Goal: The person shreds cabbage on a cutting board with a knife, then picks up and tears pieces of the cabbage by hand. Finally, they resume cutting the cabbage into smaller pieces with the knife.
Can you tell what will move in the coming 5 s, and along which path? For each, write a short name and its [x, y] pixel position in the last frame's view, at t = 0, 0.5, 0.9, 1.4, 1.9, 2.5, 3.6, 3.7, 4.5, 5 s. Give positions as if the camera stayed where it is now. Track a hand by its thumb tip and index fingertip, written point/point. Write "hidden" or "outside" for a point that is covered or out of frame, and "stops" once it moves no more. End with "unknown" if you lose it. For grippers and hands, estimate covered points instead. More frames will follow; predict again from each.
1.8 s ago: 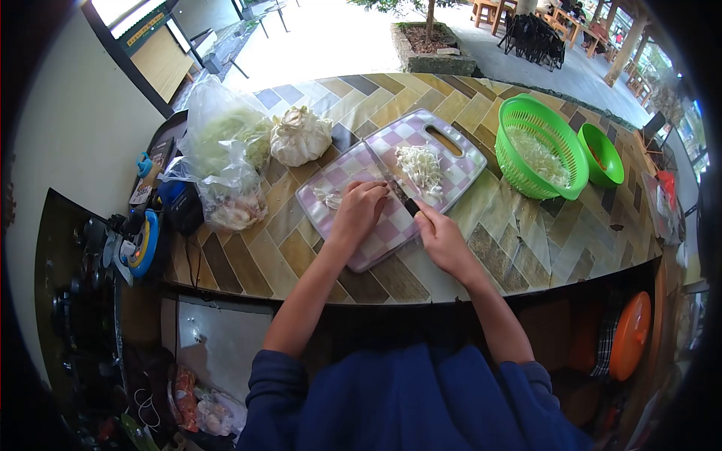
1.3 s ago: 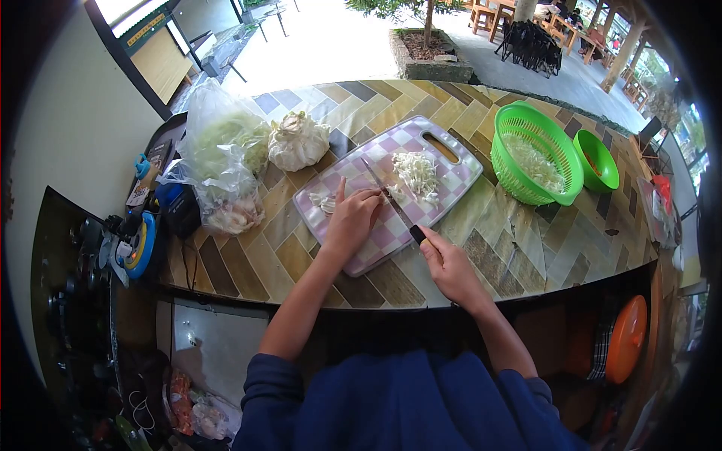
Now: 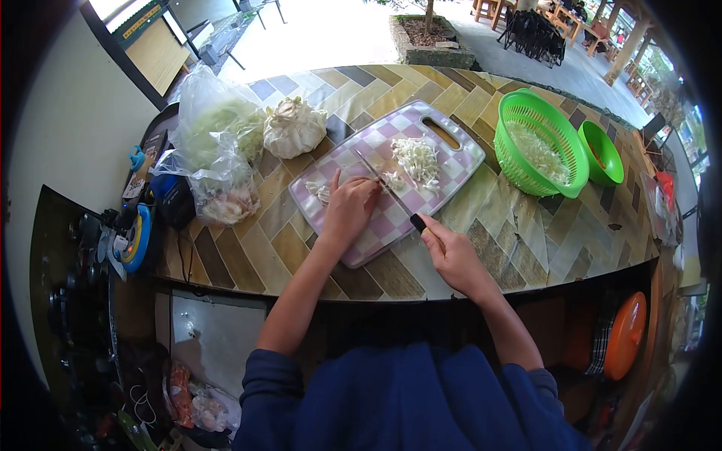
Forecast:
kitchen knife with wooden handle: [399, 201] [393, 182] [394, 200] [401, 182] [400, 199] [390, 185] [396, 186] [398, 194] [396, 187] [392, 201]
right hand: [424, 237]/[422, 219] [416, 215]/[415, 200] [412, 238]/[413, 219] [421, 217]/[421, 198] [423, 238]/[422, 217] [410, 222]/[410, 204] [419, 219]/[417, 201] [419, 228]/[419, 211] [416, 221]/[416, 204] [408, 240]/[409, 220]

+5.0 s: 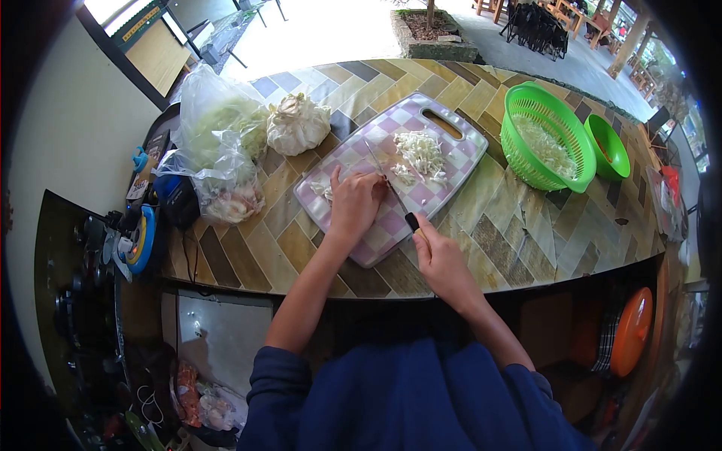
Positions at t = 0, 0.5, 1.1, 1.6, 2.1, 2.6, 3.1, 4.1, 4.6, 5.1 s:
kitchen knife with wooden handle: [398, 197] [400, 180] [395, 191] [403, 196] [401, 201] [389, 179] [394, 195] [395, 199] [387, 193] [398, 197]
left hand: [380, 187]/[382, 184] [384, 189]/[381, 184] [376, 185]/[371, 178] stops
right hand: [415, 236]/[416, 216] [421, 215]/[422, 196] [414, 226]/[414, 207] [423, 234]/[423, 212] [421, 241]/[421, 219] [408, 213]/[408, 196] [415, 236]/[415, 214] [417, 236]/[416, 213] [405, 233]/[407, 212] [418, 239]/[419, 219]

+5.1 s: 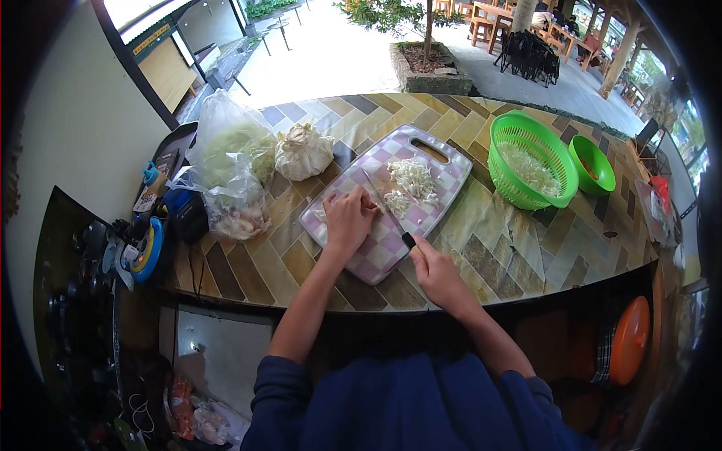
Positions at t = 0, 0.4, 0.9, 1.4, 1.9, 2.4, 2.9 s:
kitchen knife with wooden handle: [394, 218] [391, 221] [395, 225] [421, 190] [408, 215] [421, 223] [444, 201]
purple checkered cutting board: [386, 203] [386, 203] [386, 203] [386, 203] [389, 200] [399, 199] [401, 196]
small cabbage piece: [375, 207] [376, 207] [374, 206] [388, 179] hidden hidden hidden
pile of shredded cabbage: [411, 180] [411, 180] [411, 180] [409, 182] [418, 189] stops
left hand: [374, 209]/[366, 204] [376, 210]/[365, 205] [374, 210]/[368, 205] [396, 186]/[386, 179] [388, 260]/[379, 230] [366, 256]/[358, 228] [401, 219]/[391, 200]
right hand: [411, 255]/[412, 238] [409, 258]/[409, 240] [415, 262]/[417, 239] [445, 225]/[442, 213] [437, 246]/[434, 232] [453, 258]/[448, 243] [472, 230]/[462, 222]

